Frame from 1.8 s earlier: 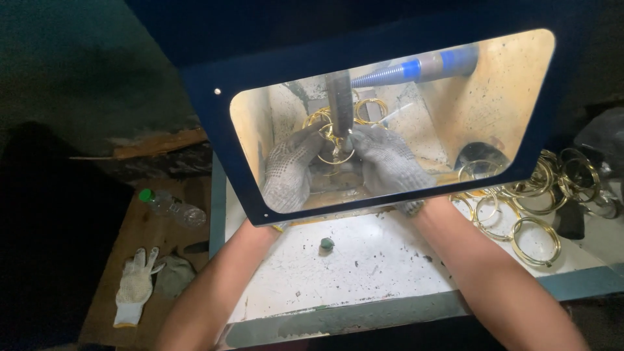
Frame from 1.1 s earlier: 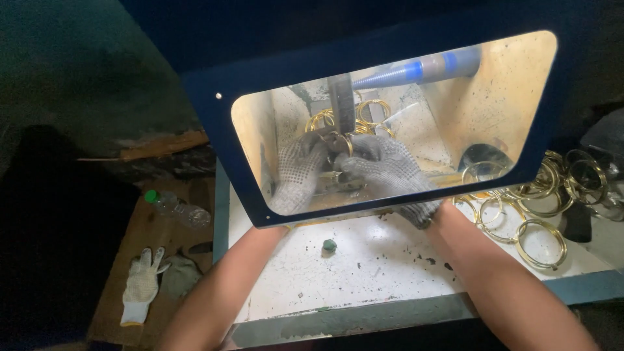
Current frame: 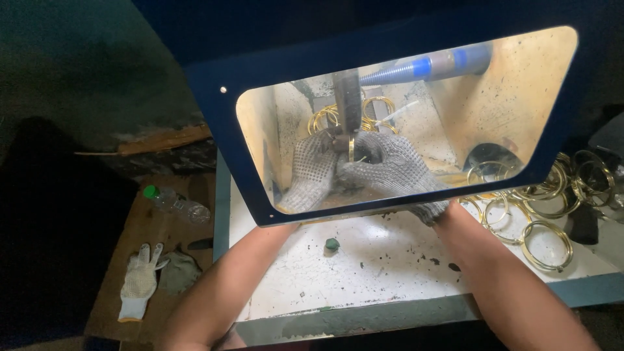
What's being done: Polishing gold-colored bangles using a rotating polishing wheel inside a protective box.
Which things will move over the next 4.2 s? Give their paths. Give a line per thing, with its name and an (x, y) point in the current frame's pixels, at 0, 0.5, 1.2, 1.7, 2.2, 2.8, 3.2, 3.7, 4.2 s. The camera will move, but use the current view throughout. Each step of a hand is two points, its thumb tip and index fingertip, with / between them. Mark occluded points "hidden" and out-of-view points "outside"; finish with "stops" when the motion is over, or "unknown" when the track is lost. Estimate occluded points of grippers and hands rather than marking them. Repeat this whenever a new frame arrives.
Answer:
left hand: (336, 140)/(341, 132) (336, 143)/(340, 131) (339, 133)/(342, 132) (330, 143)/(337, 132) (330, 137)/(333, 129) (316, 134)/(327, 131) (337, 160)/(338, 143) (330, 134)/(332, 134) (333, 166)/(333, 155)
right hand: (333, 150)/(338, 153) (333, 158)/(339, 152) (332, 159)/(337, 149) (338, 158)/(345, 157) (327, 157)/(334, 155) (330, 161)/(335, 154) (330, 161)/(335, 153) (327, 155)/(333, 152) (329, 190)/(341, 172)

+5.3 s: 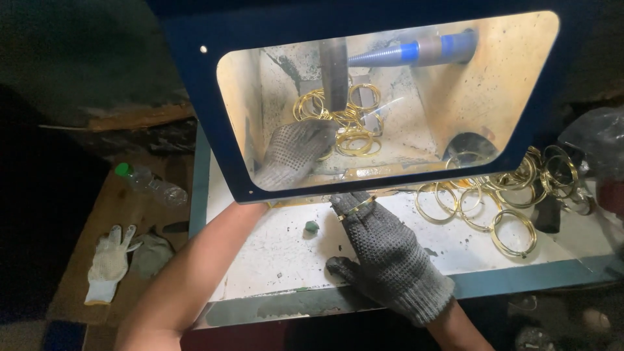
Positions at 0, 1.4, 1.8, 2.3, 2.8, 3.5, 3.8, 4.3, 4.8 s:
gold bangle: hidden (319, 121) (320, 125) (315, 126) (317, 124) (331, 129) (333, 125) (329, 125) (326, 122)
green polishing compound lump: (311, 227) hidden (331, 123) (334, 116) (331, 153) (327, 199) stops
left hand: (317, 133)/(325, 122) (322, 122)/(323, 119) (331, 119)/(330, 107) (322, 116)/(319, 108) (319, 119)/(320, 107) (325, 124)/(324, 111) (326, 117)/(328, 103) (315, 121)/(324, 101) (310, 130)/(317, 113)
right hand: (330, 258)/(341, 201) (301, 237)/(305, 223) (324, 127)/(325, 126) (302, 102)/(332, 100) (318, 147)/(337, 124) (335, 140)/(338, 124) (346, 125)/(348, 112) (338, 124)/(342, 115) (342, 118)/(345, 112)

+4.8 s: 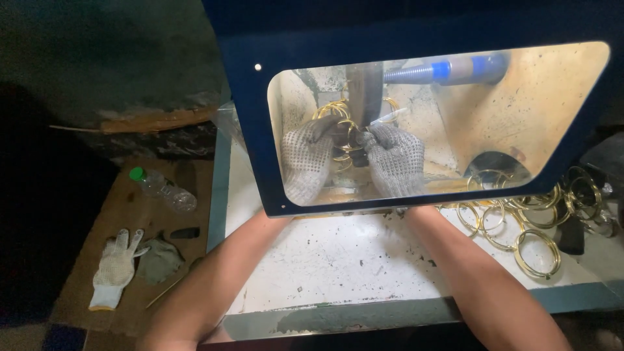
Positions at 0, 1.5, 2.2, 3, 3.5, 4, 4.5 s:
gold bangle: (346, 136) (362, 142) (347, 138) (347, 135) (360, 139) (363, 137) (354, 141)
left hand: (329, 142)/(336, 126) (334, 145)/(335, 142) (329, 128)/(339, 114) (328, 148)/(329, 128) (355, 139)/(350, 128) (356, 139)/(358, 127) (341, 130)/(343, 117)
right hand: (364, 133)/(367, 127) (372, 148)/(376, 145) (355, 137)/(361, 135) (349, 149)/(355, 139) (365, 137)/(367, 140) (352, 140)/(367, 134) (349, 134)/(357, 132)

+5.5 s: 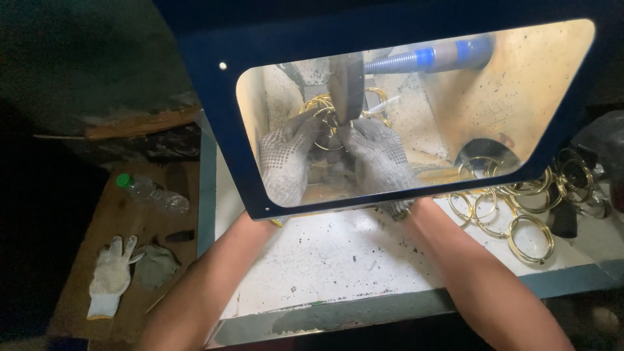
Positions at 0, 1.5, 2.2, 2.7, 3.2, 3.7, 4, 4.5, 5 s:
gold bangle: (330, 130) (345, 133) (344, 127) (333, 126) (345, 142) (351, 142) stops
left hand: (316, 117)/(316, 112) (328, 130)/(336, 110) (331, 126)/(333, 114) (308, 135)/(318, 121) (335, 127)/(335, 128) (340, 129)/(343, 133) (338, 124)/(341, 124) (339, 127)/(343, 129) (337, 124)/(341, 118)
right hand: (326, 134)/(331, 127) (351, 125)/(357, 115) (347, 135)/(350, 130) (349, 126)/(351, 121) (334, 144)/(335, 132) (331, 147)/(335, 136) (331, 148)/(336, 137) (329, 144)/(336, 131) (328, 150)/(335, 138)

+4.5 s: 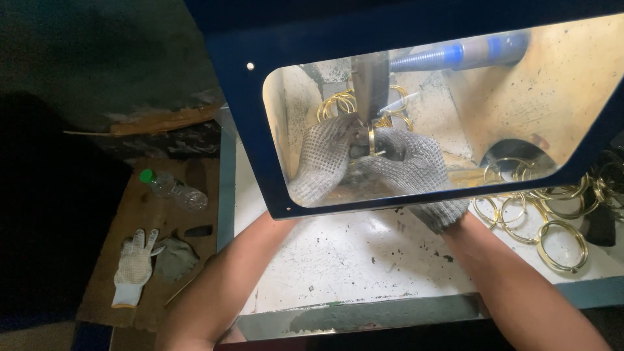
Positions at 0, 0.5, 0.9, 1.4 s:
left hand: (358, 126)/(362, 128) (355, 123)/(360, 117) (359, 128)/(364, 120) (355, 129)/(358, 113)

